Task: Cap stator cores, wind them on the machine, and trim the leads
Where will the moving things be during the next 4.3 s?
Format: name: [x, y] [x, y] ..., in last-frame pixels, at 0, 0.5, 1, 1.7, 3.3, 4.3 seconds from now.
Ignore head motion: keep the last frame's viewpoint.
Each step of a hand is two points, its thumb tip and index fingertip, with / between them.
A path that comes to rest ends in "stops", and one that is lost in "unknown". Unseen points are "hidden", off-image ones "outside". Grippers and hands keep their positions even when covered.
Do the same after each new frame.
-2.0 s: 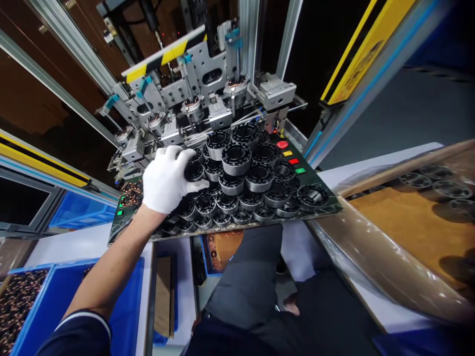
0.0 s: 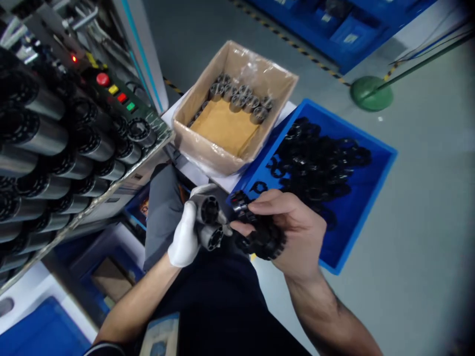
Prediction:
pair of steel stator cores: [209, 222] [179, 239] [178, 241] [172, 229] hidden [183, 233]
handful of black plastic end caps: [258, 229] [208, 259] [208, 261] [207, 249] [201, 267] [212, 234]
left hand: [185, 198]/[211, 190] [159, 218]/[190, 204] [172, 232]/[192, 212] [148, 204]/[178, 204] unknown
right hand: [227, 222]/[243, 211] [196, 246]/[187, 223] [196, 246]/[188, 237] [198, 254]/[189, 237] [179, 262]/[181, 249] [203, 237]/[196, 225]

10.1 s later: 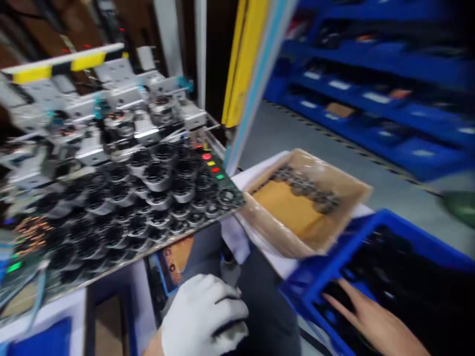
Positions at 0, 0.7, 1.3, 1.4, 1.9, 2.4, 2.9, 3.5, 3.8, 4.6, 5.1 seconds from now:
pair of steel stator cores: hidden hidden [309, 155] [322, 152] [308, 272] [277, 325] [256, 311] [249, 308] [252, 307] [256, 298] [257, 298]
handful of black plastic end caps: [338, 297] outside outside outside outside [349, 355] [308, 339] [319, 354] outside outside outside
left hand: [243, 320]/[249, 311] [308, 172]/[302, 163] [308, 166]/[306, 159] [316, 164]/[318, 156] [304, 238]/[306, 252] [256, 281]/[287, 288] [252, 297]/[262, 282] [279, 327]/[256, 285] [300, 355]/[259, 287] [241, 260]/[257, 264] [241, 258]/[263, 270]

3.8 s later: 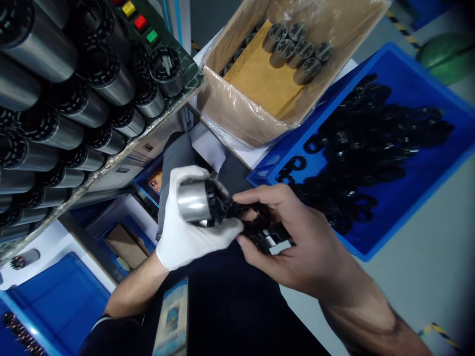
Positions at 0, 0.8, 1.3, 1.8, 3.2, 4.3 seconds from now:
pair of steel stator cores: [199, 203] [205, 192] [207, 193] [202, 191] [232, 204] [214, 211]
handful of black plastic end caps: [261, 225] [253, 224] [250, 227] [241, 217] hidden [262, 227]
left hand: [247, 224]/[207, 181] [180, 158]/[206, 158] [182, 156]/[214, 162] [179, 159]/[203, 161] [220, 166]/[236, 182] [212, 211]/[226, 188]
right hand: [238, 233]/[230, 197] [224, 223]/[223, 195] [221, 221]/[216, 213] [210, 217]/[215, 195] [301, 182]/[322, 145] [232, 222]/[229, 195]

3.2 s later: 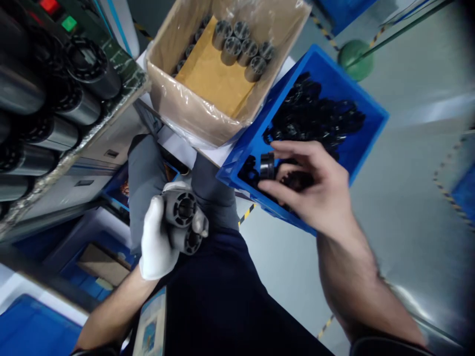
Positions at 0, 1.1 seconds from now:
pair of steel stator cores: [183, 222] [168, 230]
handful of black plastic end caps: [285, 174] [207, 244]
left hand: [161, 185]/[190, 193] [162, 233]/[182, 200]
right hand: [253, 183]/[265, 146] [187, 239]/[169, 219]

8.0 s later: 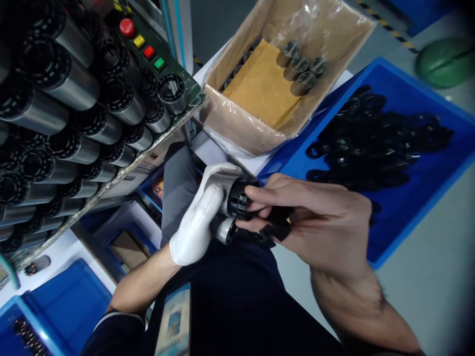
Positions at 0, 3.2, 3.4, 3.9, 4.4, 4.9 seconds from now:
pair of steel stator cores: [226, 211] hidden [225, 207] [234, 210] [239, 216] [225, 216]
few black plastic end caps: hidden hidden [290, 170] [290, 170] [278, 208] [252, 210]
right hand: [235, 219]/[254, 189] [299, 175]/[297, 169] [278, 173]/[278, 162] [280, 173]/[283, 159] [260, 225]/[281, 218] [238, 219]/[242, 185]

